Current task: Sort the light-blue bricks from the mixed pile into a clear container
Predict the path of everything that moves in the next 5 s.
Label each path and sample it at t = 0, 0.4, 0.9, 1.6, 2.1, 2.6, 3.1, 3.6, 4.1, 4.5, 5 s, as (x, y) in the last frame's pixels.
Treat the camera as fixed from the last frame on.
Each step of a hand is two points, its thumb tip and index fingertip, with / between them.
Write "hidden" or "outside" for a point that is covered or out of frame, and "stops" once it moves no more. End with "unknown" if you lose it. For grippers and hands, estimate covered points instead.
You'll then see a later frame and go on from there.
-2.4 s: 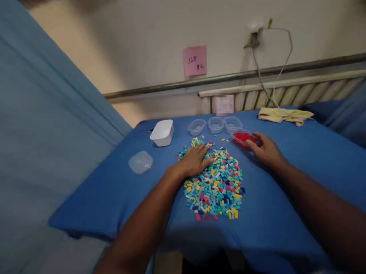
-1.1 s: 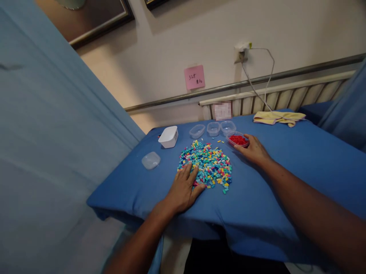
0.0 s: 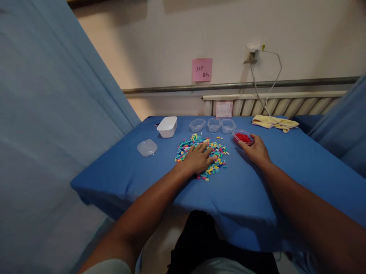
clear container of red bricks: (243, 139) (244, 139) (244, 140) (244, 140) (242, 140) (242, 141) (239, 136) (240, 135) (260, 125) (257, 126) (253, 125)
left hand: (216, 159)/(214, 149) (222, 150)/(215, 143) (203, 159)/(193, 149) (187, 147)/(183, 144) (182, 138)/(185, 137) (190, 131)/(197, 136) (200, 131)/(201, 134) (205, 127)/(206, 133) (217, 138)/(220, 140) (225, 138)/(225, 136) (213, 151)/(215, 142)
right hand: (239, 141)/(249, 135) (240, 142)/(250, 136) (239, 143)/(249, 136) (239, 143)/(249, 137) (240, 145)/(250, 139) (239, 145)/(250, 138) (237, 142)/(247, 136) (239, 140)/(250, 134) (256, 129)/(265, 124) (254, 130)/(264, 124) (244, 133)/(246, 123)

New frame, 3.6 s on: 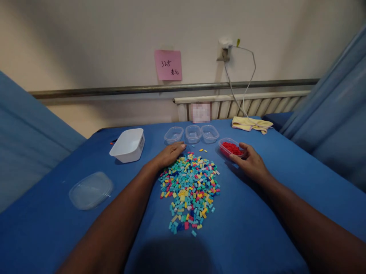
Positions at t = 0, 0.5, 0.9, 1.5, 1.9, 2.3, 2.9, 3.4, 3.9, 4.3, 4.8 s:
clear container of red bricks: (230, 148) (246, 133) (243, 134) stops
clear plastic container: (210, 134) (210, 134) (210, 134) (210, 134) (210, 134) (219, 151) (222, 151) stops
left hand: (186, 145)/(188, 149) (205, 158)/(207, 156) (215, 156)/(212, 150) (205, 180)/(202, 163) (214, 196)/(212, 177) (195, 175)/(193, 163) (202, 184)/(200, 168) (200, 181)/(196, 165) (186, 176)/(192, 169) (164, 160)/(166, 157) (167, 161)/(169, 157)
right hand: (230, 155)/(238, 144) (242, 137)/(249, 130) (240, 139)/(247, 129) (233, 144)/(232, 132) (215, 137)/(216, 142) (228, 149)/(225, 146) (216, 179)/(205, 175) (216, 181)/(210, 181) (215, 182)/(206, 180) (216, 183)/(207, 179) (227, 158)/(223, 155)

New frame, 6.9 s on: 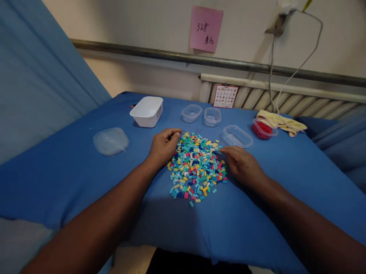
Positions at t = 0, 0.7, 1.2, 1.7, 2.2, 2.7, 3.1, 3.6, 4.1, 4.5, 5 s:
right hand: (227, 158)/(217, 154) (224, 154)/(216, 145) (227, 158)/(222, 153) (236, 147)/(231, 144) (246, 139)/(240, 136) (222, 156)/(215, 150) (220, 157)/(215, 152) (223, 157)/(218, 154) (228, 154)/(223, 153) (245, 139)/(241, 134) (243, 147)/(240, 139)

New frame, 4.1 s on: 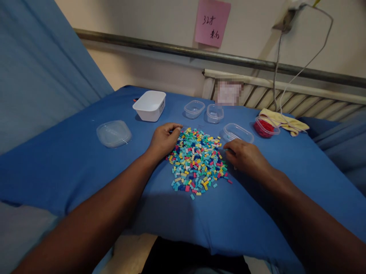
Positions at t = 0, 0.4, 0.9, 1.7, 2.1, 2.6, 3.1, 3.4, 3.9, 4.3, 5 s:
right hand: (229, 150)/(224, 149) (248, 136)/(244, 131) (245, 144)/(242, 136) (233, 182)/(226, 164) (220, 178)/(217, 172) (214, 169)/(206, 167) (220, 162)/(216, 160) (216, 169)/(209, 168) (215, 169)/(211, 169) (221, 162)/(219, 163) (247, 139)/(243, 133)

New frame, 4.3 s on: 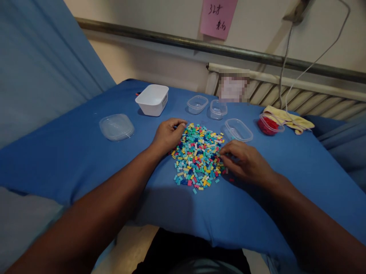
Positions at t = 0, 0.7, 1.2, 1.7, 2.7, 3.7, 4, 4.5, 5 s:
right hand: (223, 157)/(221, 158) (250, 135)/(246, 130) (221, 173)/(215, 171) (227, 171)/(225, 172) (225, 169)/(220, 169) (223, 169)/(218, 168) (223, 168)/(217, 168) (230, 151)/(228, 149) (248, 134)/(243, 130)

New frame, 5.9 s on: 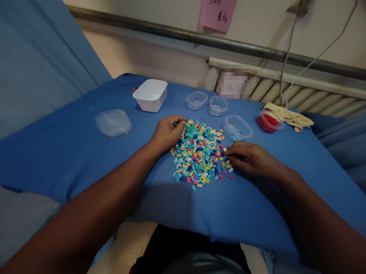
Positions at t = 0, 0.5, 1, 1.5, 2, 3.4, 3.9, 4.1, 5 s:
right hand: (231, 159)/(224, 159) (233, 159)/(226, 157) (231, 158)/(226, 158) (230, 161)/(227, 162) (229, 160)/(227, 162) (237, 160)/(233, 161) (233, 168)/(223, 166) (235, 168)/(226, 167) (224, 167)/(218, 165)

